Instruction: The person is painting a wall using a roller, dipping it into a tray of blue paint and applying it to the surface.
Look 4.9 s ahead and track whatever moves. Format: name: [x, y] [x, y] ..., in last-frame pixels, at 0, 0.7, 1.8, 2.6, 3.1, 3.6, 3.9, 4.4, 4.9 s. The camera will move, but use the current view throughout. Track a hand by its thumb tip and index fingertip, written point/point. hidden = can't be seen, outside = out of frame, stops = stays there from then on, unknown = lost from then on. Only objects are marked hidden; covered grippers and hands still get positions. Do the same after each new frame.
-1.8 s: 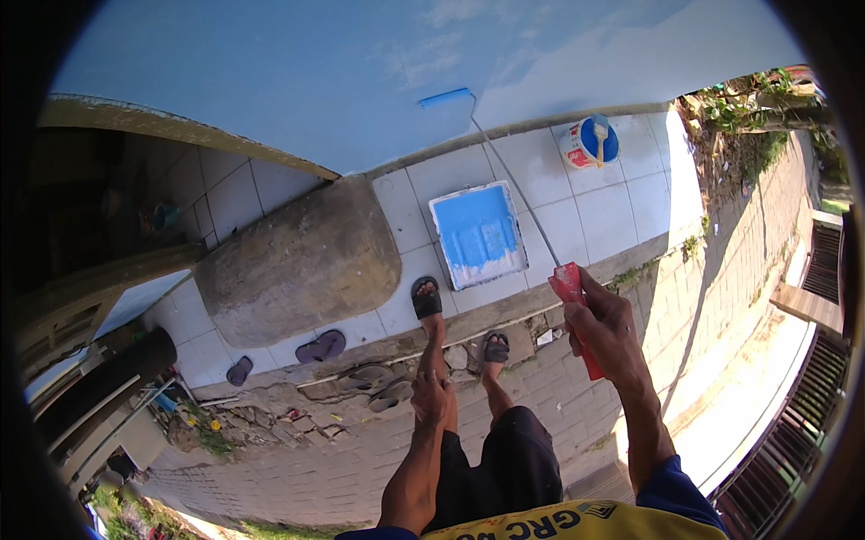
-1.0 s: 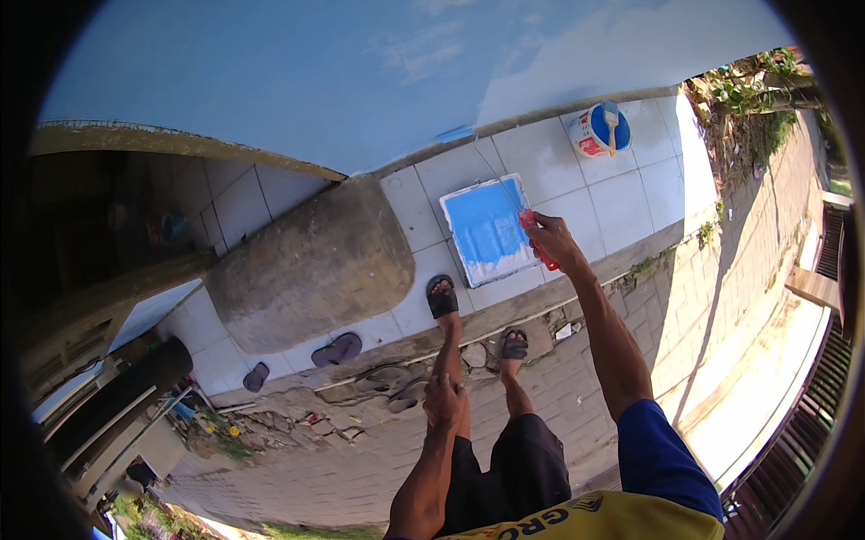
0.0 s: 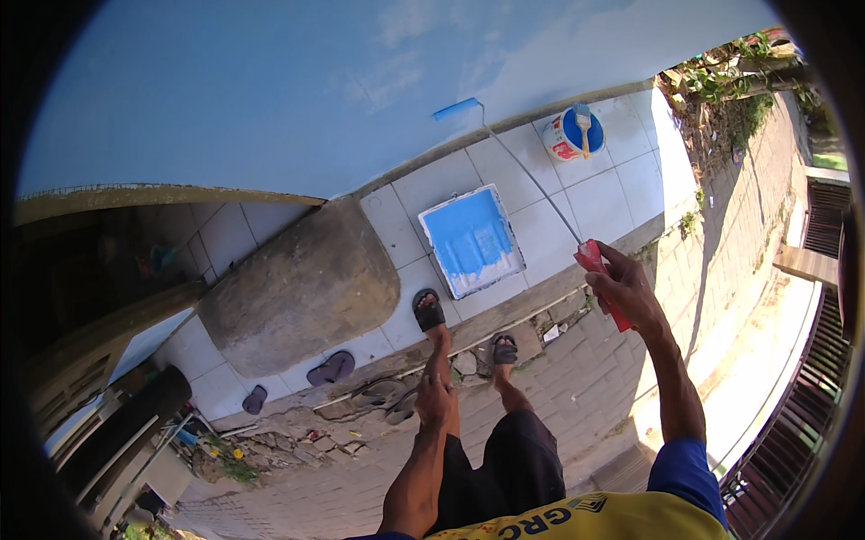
paint roller with red handle: [542, 192] [506, 186] [570, 185] [695, 196] [665, 183] [782, 223] [615, 184] [565, 182] [538, 175]
left hand: [451, 386]/[435, 375] [472, 388]/[460, 382] [470, 420]/[452, 413] [469, 404]/[454, 391] [449, 426]/[437, 416] [470, 393]/[456, 382] [465, 408]/[453, 399] [453, 419]/[441, 409] [450, 415]/[441, 405]
right hand: [592, 273]/[586, 246] [523, 221]/[517, 215] [600, 242]/[587, 230] [733, 304]/[704, 269] [715, 276]/[683, 242] [814, 337]/[781, 279] [660, 239]/[640, 232] [601, 223]/[587, 216] [563, 205]/[557, 206]

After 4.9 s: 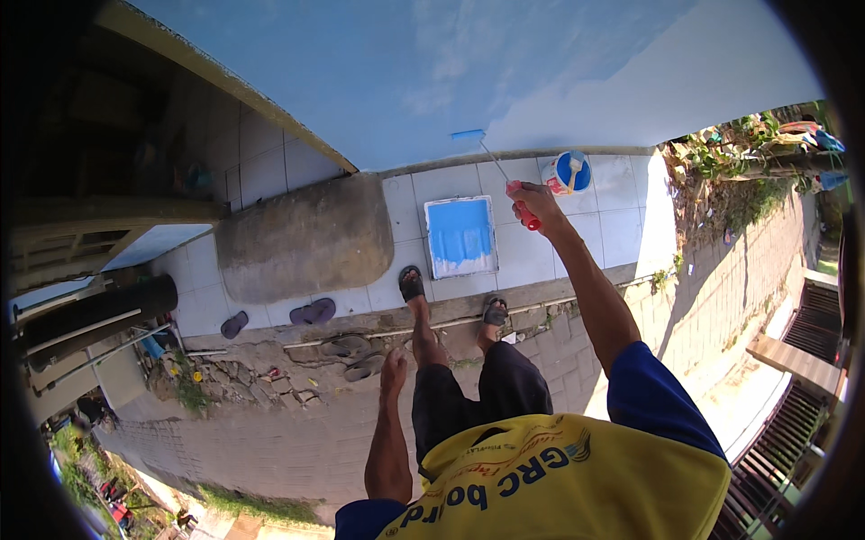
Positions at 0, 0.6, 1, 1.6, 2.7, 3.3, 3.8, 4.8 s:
paint roller with red handle: [503, 173] [497, 177] [498, 180] [491, 180] [485, 176] [493, 257] [477, 268] [474, 259]
left hand: [404, 355]/[399, 347] [436, 359]/[415, 352] stops
right hand: [515, 194]/[512, 195] [504, 197]/[502, 195] [509, 201]/[506, 200] [500, 199]/[498, 199] [507, 206]/[504, 202] [506, 285]/[505, 274] [485, 297]/[488, 303] [482, 287]/[482, 288]

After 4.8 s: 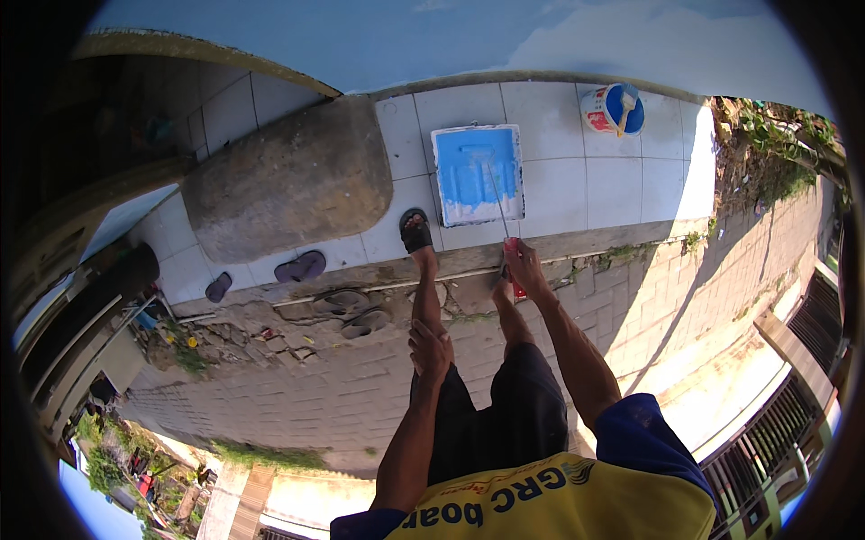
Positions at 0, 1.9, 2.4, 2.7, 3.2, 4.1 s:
paint roller with red handle: [501, 213] [539, 156] [645, 269] [723, 392] [522, 174] [552, 273]
left hand: [447, 335]/[413, 319] [403, 313]/[391, 299] [345, 322]/[344, 320] [340, 326]/[338, 326] [334, 325]/[334, 320] [327, 304]/[326, 302]
right hand: [511, 251]/[510, 252] [567, 282]/[550, 255] [629, 438]/[628, 355] outside/[645, 464] [546, 308]/[532, 271] [559, 457]/[546, 386]

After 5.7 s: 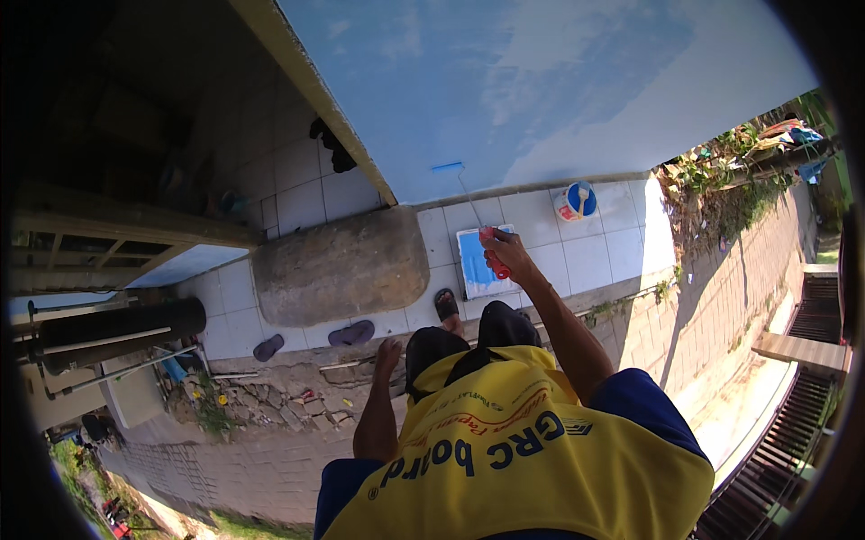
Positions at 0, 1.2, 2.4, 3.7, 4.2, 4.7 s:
paint roller with red handle: [476, 212] [462, 215] [450, 216] [533, 220] [555, 215] [546, 213]
left hand: [400, 340]/[396, 338] [405, 342]/[402, 346] [402, 345]/[400, 346] [418, 339]/[411, 335] stops
right hand: [483, 241]/[480, 238] [471, 247]/[469, 247] [450, 244]/[449, 244] [541, 257]/[542, 271] [571, 268]/[569, 282] [563, 258]/[562, 272]

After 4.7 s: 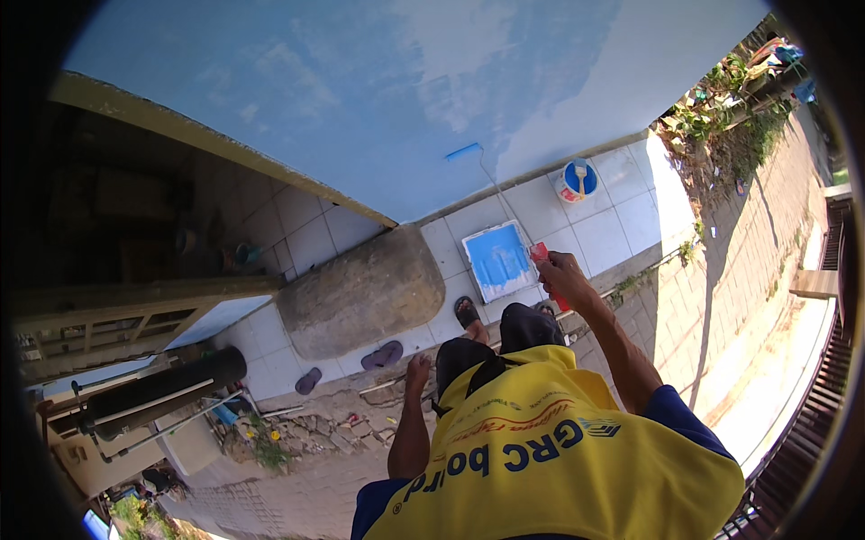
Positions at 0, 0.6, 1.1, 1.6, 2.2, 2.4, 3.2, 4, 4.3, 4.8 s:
paint roller with red handle: [515, 217] [537, 210] [529, 208] [541, 212] [517, 215] [538, 218] [522, 208] [506, 205] [507, 212] [522, 231]
left hand: [430, 355]/[424, 352] [433, 349]/[428, 347] [432, 345]/[427, 344] [432, 350]/[430, 358] [424, 350]/[422, 355] [431, 354]/[429, 361] [433, 350]/[431, 357] [428, 340]/[425, 338] [423, 350]/[420, 351] [424, 335]/[422, 342]
right hand: [541, 262]/[544, 276] [575, 277]/[570, 290] [564, 263]/[563, 276] [578, 278]/[576, 292] [549, 265]/[549, 276] [576, 284]/[573, 296] [560, 249]/[557, 256] [555, 248]/[554, 257] [559, 267]/[554, 271] [573, 292]/[565, 293]

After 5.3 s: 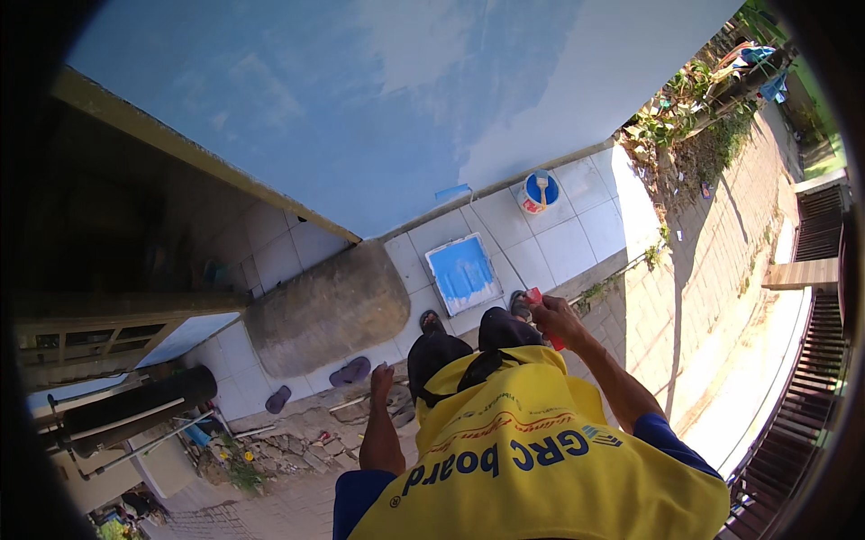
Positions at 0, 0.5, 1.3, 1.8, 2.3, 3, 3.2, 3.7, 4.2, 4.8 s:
paint roller with red handle: [507, 258] [513, 221] [546, 199] [541, 184] [561, 167] [517, 176] [537, 172] [528, 176] [574, 162] [538, 247]
left hand: [391, 362]/[389, 369] [456, 357]/[449, 354] [425, 350]/[423, 358] [432, 349]/[430, 353] [430, 352]/[428, 360] [423, 354]/[420, 359] [422, 360]/[418, 368] [415, 340]/[416, 348] [418, 360]/[417, 368] [405, 352]/[404, 358]
right hand: [533, 307]/[532, 313] [529, 258]/[529, 266] [580, 252]/[575, 260] [579, 229]/[574, 237] [618, 213]/[610, 231] [556, 202]/[556, 215] [588, 205]/[582, 220] [581, 204]/[575, 215] [651, 211]/[634, 227] [567, 303]/[566, 309]

